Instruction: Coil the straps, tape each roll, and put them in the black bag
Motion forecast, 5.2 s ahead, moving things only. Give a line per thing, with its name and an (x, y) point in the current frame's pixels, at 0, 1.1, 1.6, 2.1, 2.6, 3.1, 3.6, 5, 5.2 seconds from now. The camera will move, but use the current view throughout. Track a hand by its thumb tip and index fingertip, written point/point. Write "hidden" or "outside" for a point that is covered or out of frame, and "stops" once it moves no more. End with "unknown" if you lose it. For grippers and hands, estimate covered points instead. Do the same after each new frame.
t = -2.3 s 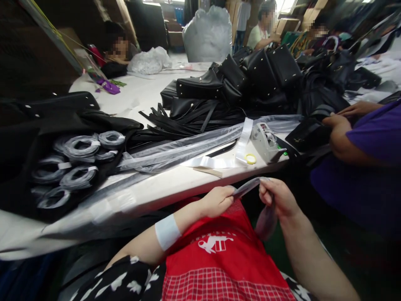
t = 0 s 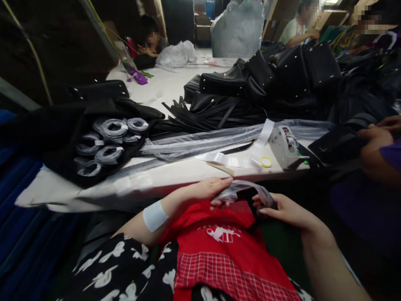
black strap in clear plastic sleeve: (244, 187) (215, 165) (226, 181) (230, 191) (235, 201) (229, 194) (237, 218) (227, 218) (226, 217)
left hand: (234, 182)/(229, 207) (206, 149)/(219, 162) (236, 189)/(222, 193) (230, 169)/(230, 194) (238, 182)/(241, 185) (226, 174)/(231, 179) (241, 209)/(246, 206) (231, 203)/(234, 207) (230, 202)/(234, 206)
right hand: (261, 211)/(253, 202) (241, 197)/(238, 198) (242, 199)/(240, 201) (243, 195)/(231, 188) (238, 199)/(233, 198) (230, 200)/(229, 194) (239, 218)/(233, 213) (225, 171)/(225, 171) (224, 171)/(225, 172)

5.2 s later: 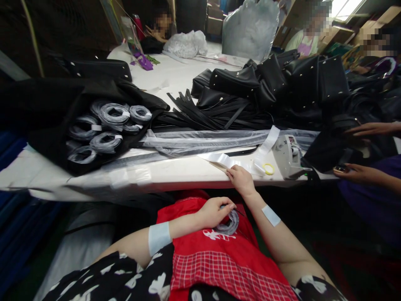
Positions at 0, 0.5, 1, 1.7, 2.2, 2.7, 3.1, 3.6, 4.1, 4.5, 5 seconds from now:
black strap in clear plastic sleeve: (228, 221) (228, 221) (228, 221) (230, 222) (230, 221) (229, 222) (231, 223) (232, 225) (234, 228) (232, 228) (228, 218)
small white paper strip: (219, 166) (220, 166) (235, 191) (239, 221) (236, 223) (236, 218) (236, 213) (240, 211) (239, 216) (237, 218) (237, 207)
left hand: (234, 206)/(236, 210) (234, 207)/(236, 210) (232, 204)/(236, 208) (235, 205)/(238, 209) (235, 205)/(238, 208) (235, 205)/(237, 209) (236, 205)/(236, 214) (239, 214)/(241, 216) (239, 217)/(234, 210) (239, 219)/(235, 210) (241, 213)/(240, 213)
right hand: (227, 173)/(227, 173) (229, 169)/(228, 170) (249, 196)/(252, 204) (246, 222)/(254, 233) (241, 222)/(249, 233) (233, 216)/(234, 221) (240, 207)/(241, 212) (237, 205)/(238, 213) (241, 212)/(241, 218) (237, 215)/(239, 217) (242, 217)/(233, 208)

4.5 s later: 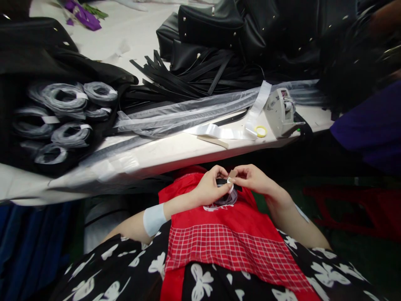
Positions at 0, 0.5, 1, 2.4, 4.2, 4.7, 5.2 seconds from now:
black strap in clear plastic sleeve: (226, 194) (221, 185) (224, 173) (237, 165) (199, 169) (2, 130) (34, 132)
small white paper strip: (230, 184) (228, 174) (229, 169) (234, 166) (203, 163) hidden hidden
left hand: (232, 184)/(227, 178) (232, 179)/(232, 179) (233, 166)/(231, 166) (237, 164)/(232, 163) (212, 166)/(207, 155) (68, 129)/(58, 116) (81, 129)/(54, 119)
right hand: (230, 181)/(232, 183) (234, 182)/(225, 176) (240, 177)/(240, 157) (290, 133)/(292, 140) unknown

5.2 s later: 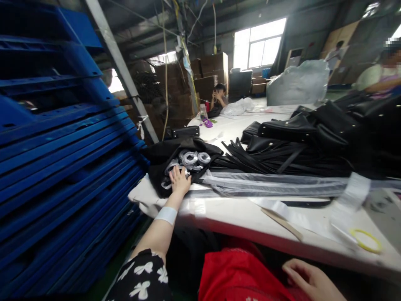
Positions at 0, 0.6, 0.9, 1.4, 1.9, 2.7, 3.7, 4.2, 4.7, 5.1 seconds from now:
black strap in clear plastic sleeve: hidden (261, 183) (276, 188) (314, 287) (322, 271) (307, 261) outside outside outside outside
left hand: (190, 175)/(183, 167) (235, 184)/(234, 179) (254, 201)/(255, 200) (305, 219)/(341, 246) (277, 198)/(283, 205) (268, 219)/(269, 220) outside outside outside outside
right hand: (285, 266)/(285, 276) (297, 272)/(296, 280) (322, 244)/(307, 248) outside outside outside outside unknown

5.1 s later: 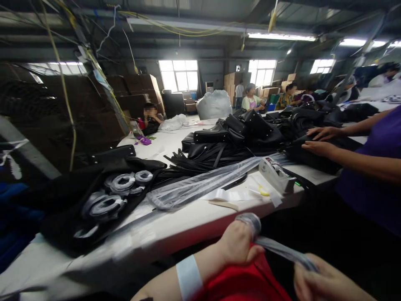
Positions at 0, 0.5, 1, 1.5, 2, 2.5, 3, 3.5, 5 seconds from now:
black strap in clear plastic sleeve: (257, 234) (243, 204) (260, 234) (249, 227) (242, 235) (255, 274) (238, 273) (230, 273) (230, 272)
left hand: (268, 248)/(261, 243) (237, 184)/(248, 192) (251, 215)/(265, 247) (267, 243)/(254, 240) (238, 211)/(251, 236) (251, 247)/(256, 246) (238, 258)/(243, 261) (230, 255)/(236, 258) (232, 256)/(237, 258)
right hand: (287, 274)/(293, 298) (250, 244)/(250, 262) (270, 241)/(265, 224) (264, 248)/(267, 258) (256, 232)/(250, 243) (253, 268)/(253, 271) (239, 278)/(238, 279) (226, 206)/(224, 203) (224, 206)/(224, 209)

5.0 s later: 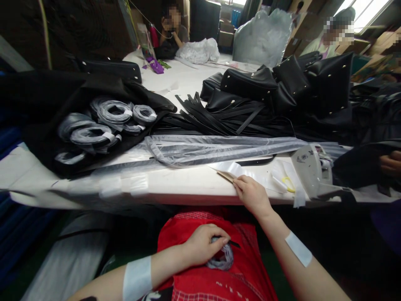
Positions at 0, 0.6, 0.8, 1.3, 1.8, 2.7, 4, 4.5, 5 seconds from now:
black strap in clear plastic sleeve: (220, 254) (216, 255) (219, 262) (220, 279) (224, 275) (235, 270) (256, 258) (247, 240) (239, 224)
small white paper strip: (226, 176) (228, 223) (236, 272) (227, 279) (232, 267) (240, 262) (253, 256) (248, 240) (243, 225)
piece of clear tape: hidden hidden hidden hidden hidden hidden hidden (359, 193) (314, 206)
left hand: (227, 241)/(231, 242) (220, 236)/(224, 238) (224, 242)/(228, 245) (225, 254)/(227, 252) (229, 262)/(233, 261) (238, 264)/(237, 262) (259, 261)/(250, 253) unknown
right hand: (235, 184)/(232, 186) (243, 227)/(244, 229) (240, 273)/(250, 282) (236, 284)/(238, 300) (237, 268)/(239, 277) (246, 254)/(237, 258) (360, 183)/(346, 186) (355, 194)/(349, 198) (311, 213)/(304, 217)

